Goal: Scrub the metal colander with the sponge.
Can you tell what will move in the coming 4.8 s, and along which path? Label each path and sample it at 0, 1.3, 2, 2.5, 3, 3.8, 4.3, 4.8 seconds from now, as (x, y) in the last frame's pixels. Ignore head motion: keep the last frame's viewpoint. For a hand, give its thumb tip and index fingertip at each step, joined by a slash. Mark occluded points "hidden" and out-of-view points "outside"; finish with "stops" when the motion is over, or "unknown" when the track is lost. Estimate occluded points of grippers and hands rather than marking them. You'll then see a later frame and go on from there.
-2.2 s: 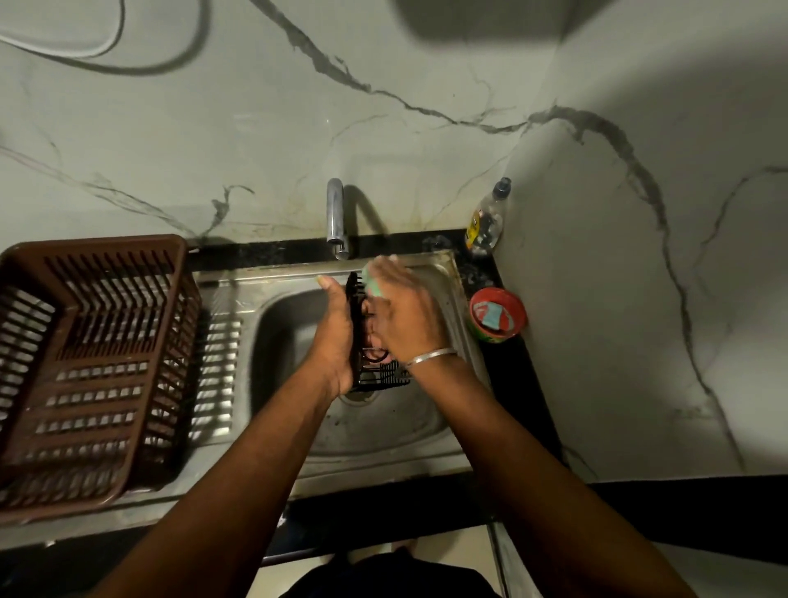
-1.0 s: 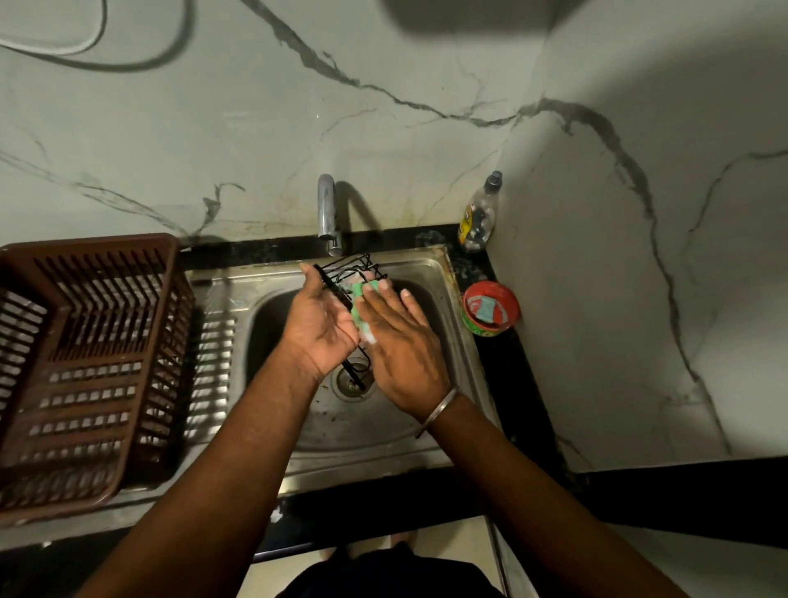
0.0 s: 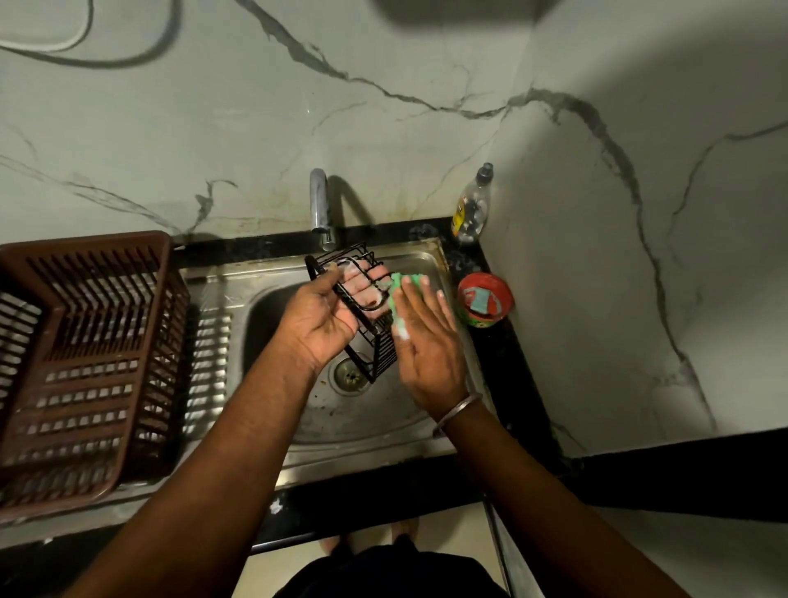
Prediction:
black metal wire basket: (361, 311) (364, 331) (371, 340) (361, 337) (351, 317) (359, 317) (351, 308) (347, 296)
green sponge: (401, 296) (396, 264) (362, 282) (380, 282) (377, 297) (399, 301) (383, 292) (384, 261)
left hand: (337, 271)/(370, 270) (353, 294)/(382, 302) (361, 292)/(385, 310) (335, 280)/(374, 294) (322, 271)/(361, 277) (329, 272)/(370, 275) (321, 265)/(365, 266) (371, 280)/(391, 275)
right hand: (398, 328)/(395, 288) (397, 278)/(399, 245) (371, 286)/(358, 264) (379, 308)/(367, 275) (374, 332)/(367, 296) (395, 335)/(392, 296) (364, 332)/(372, 293) (373, 294)/(373, 263)

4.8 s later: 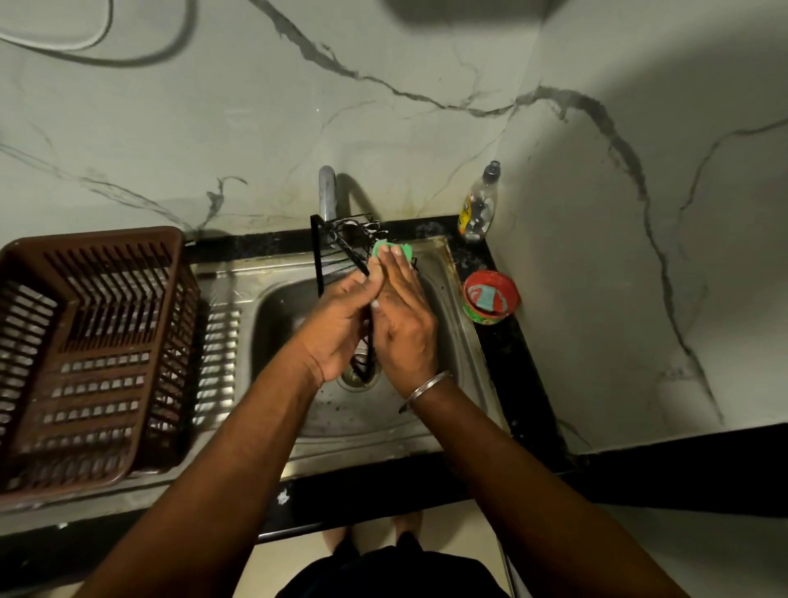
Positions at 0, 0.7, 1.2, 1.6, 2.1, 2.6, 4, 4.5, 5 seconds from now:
black metal wire basket: (356, 290) (387, 329) (383, 337) (386, 333) (382, 336) (380, 334) (343, 324) (339, 320) (330, 315)
green sponge: (393, 255) (400, 249) (375, 274) (372, 280) (360, 302) (388, 295) (358, 296) (364, 298) (346, 305)
left hand: (379, 274)/(399, 269) (360, 265)/(377, 261) (348, 278)/(365, 270) (329, 276)/(362, 277) (314, 282)/(353, 279) (307, 284)/(339, 276) (320, 288)/(343, 280) (313, 289)/(337, 275) (308, 285)/(332, 273)
right hand: (381, 288)/(381, 258) (385, 285)/(381, 251) (381, 307)/(370, 277) (375, 318)/(359, 286) (381, 336)/(356, 309) (400, 334)/(378, 306) (365, 324)/(350, 310) (381, 320)/(360, 312) (375, 328)/(356, 323)

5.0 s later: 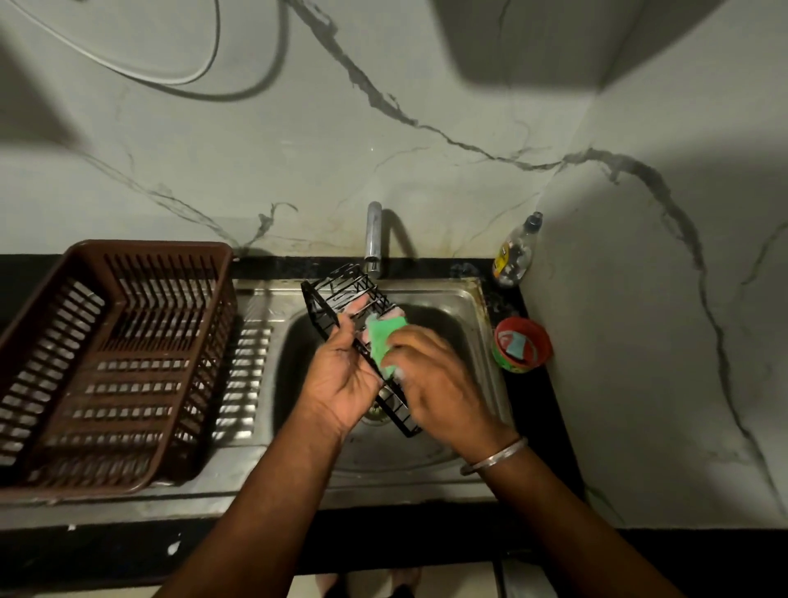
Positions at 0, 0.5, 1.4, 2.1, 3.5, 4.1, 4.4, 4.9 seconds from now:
black metal wire basket: (367, 346) (366, 350) (367, 352) (372, 358) (373, 349) (373, 353) (381, 364) (376, 362)
green sponge: (385, 339) (387, 350) (399, 359) (403, 368) (452, 353) (397, 347) (378, 332) (359, 319)
left hand: (350, 315)/(372, 305) (346, 317)/(370, 307) (338, 318)/(365, 304) (336, 322)/(361, 308) (340, 319)/(364, 299) (316, 310)/(370, 315) (323, 310)/(379, 316) (314, 311)/(380, 318)
right hand: (412, 365)/(393, 358) (426, 381)/(396, 373) (440, 380)/(414, 376) (444, 395)/(422, 387) (471, 370)/(460, 354) (397, 377)/(381, 362) (378, 357)/(366, 351) (358, 351)/(350, 343)

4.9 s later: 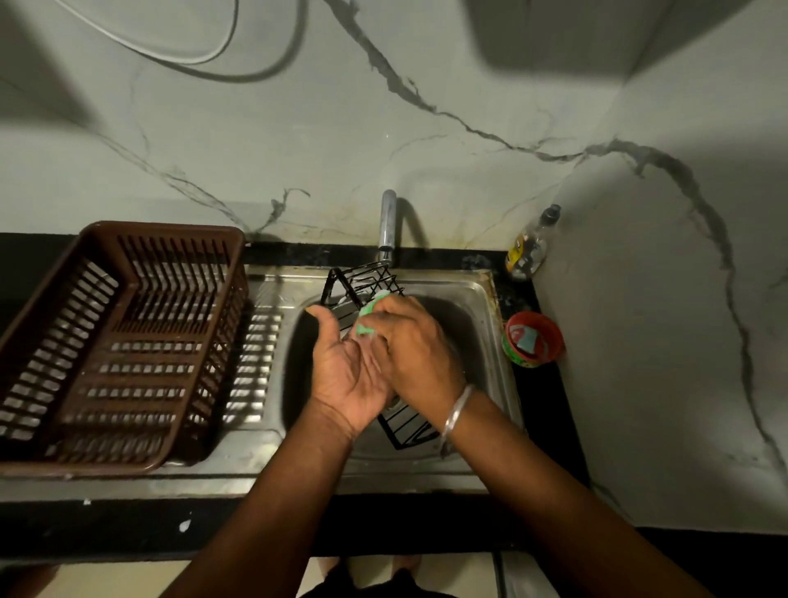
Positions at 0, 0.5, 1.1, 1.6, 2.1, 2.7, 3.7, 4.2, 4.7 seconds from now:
black metal wire basket: (388, 353) (393, 361) (379, 349) (372, 336) (363, 337) (365, 330) (392, 346) (408, 338) (402, 330)
green sponge: (373, 309) (349, 278) (378, 323) (390, 356) (397, 342) (432, 353) (393, 314) (383, 326) (387, 327)
left hand: (327, 300)/(393, 309) (329, 305)/(390, 311) (322, 301)/(382, 308) (353, 310)/(367, 298) (341, 306)/(360, 296) (329, 313)/(349, 296) (373, 302)/(414, 308) (370, 301)/(407, 307) (350, 292)/(385, 294)
right hand: (371, 341)/(363, 334) (358, 308)/(344, 297) (379, 365)/(367, 353) (412, 384)/(385, 380) (406, 372)/(387, 364) (425, 372)/(427, 340) (407, 328)/(396, 318) (402, 343)/(392, 329) (396, 356)/(387, 342)

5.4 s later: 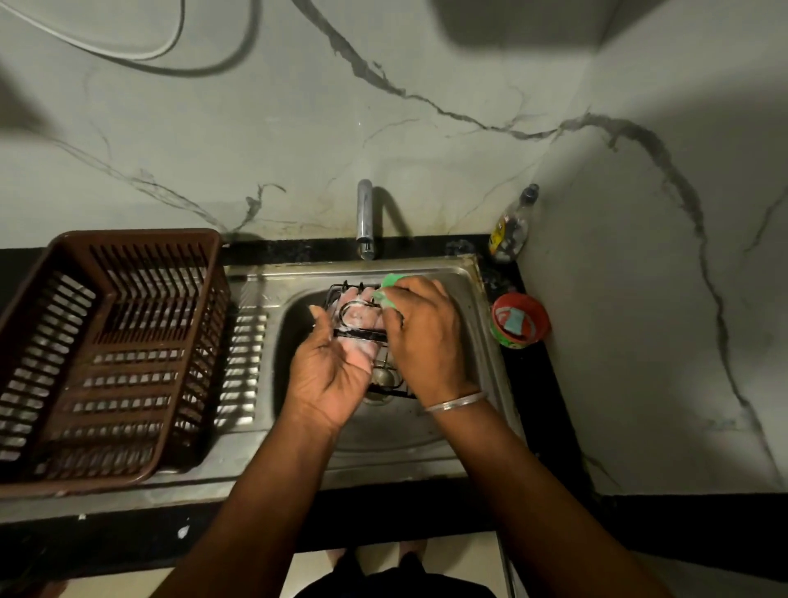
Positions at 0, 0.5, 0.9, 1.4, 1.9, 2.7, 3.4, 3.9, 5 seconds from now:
black metal wire basket: (376, 335) (377, 342) (368, 335) (372, 324) (360, 312) (382, 323) (364, 324) (353, 341) (372, 315)
green sponge: (389, 289) (357, 302) (372, 287) (412, 284) (414, 315) (361, 323) (406, 323) (391, 319) (396, 321)
left hand: (326, 302)/(363, 298) (341, 316)/(379, 309) (325, 310)/(367, 298) (310, 300)/(348, 291) (295, 300)/(332, 286) (324, 313)/(359, 304) (290, 304)/(335, 284) (353, 318)/(381, 318) (324, 312)/(355, 302)
right hand: (396, 306)/(389, 295) (365, 309)/(359, 297) (372, 315)/(359, 300) (437, 307)/(421, 291) (423, 333)/(412, 312) (361, 350)/(346, 338) (415, 344)/(402, 323) (380, 351)/(369, 333) (423, 355)/(408, 323)

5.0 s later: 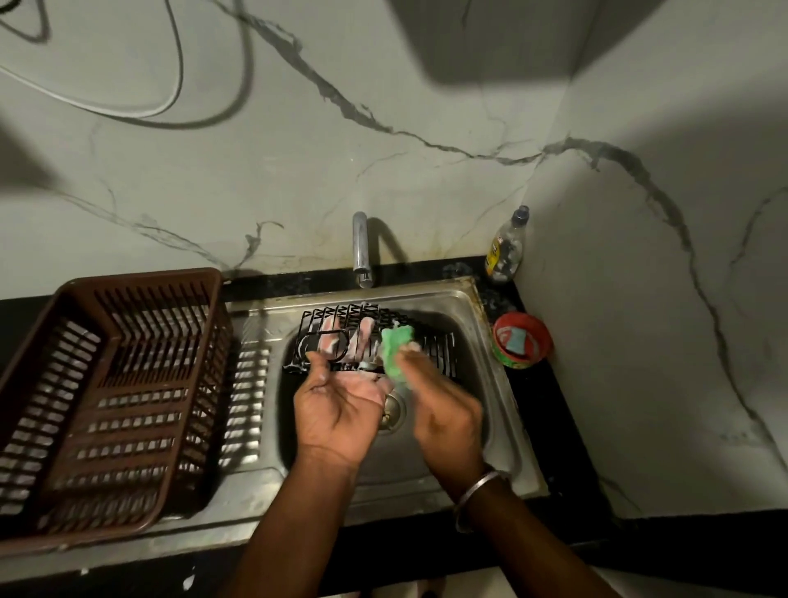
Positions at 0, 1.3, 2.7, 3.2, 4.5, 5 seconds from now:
black metal wire basket: (372, 344) (377, 345) (388, 342) (397, 339) (388, 334) (385, 332)
green sponge: (395, 349) (402, 349) (375, 316) (383, 307) (355, 326) (377, 334)
left hand: (324, 344)/(354, 333) (322, 344)/(340, 331) (333, 346)/(341, 321) (344, 346)/(346, 321) (330, 346)/(341, 317) (323, 343)/(336, 319)
right hand: (424, 382)/(407, 350) (424, 368)/(405, 350) (382, 337)/(371, 326) (374, 330)/(371, 318) (373, 338)/(362, 330) (400, 346)/(385, 339)

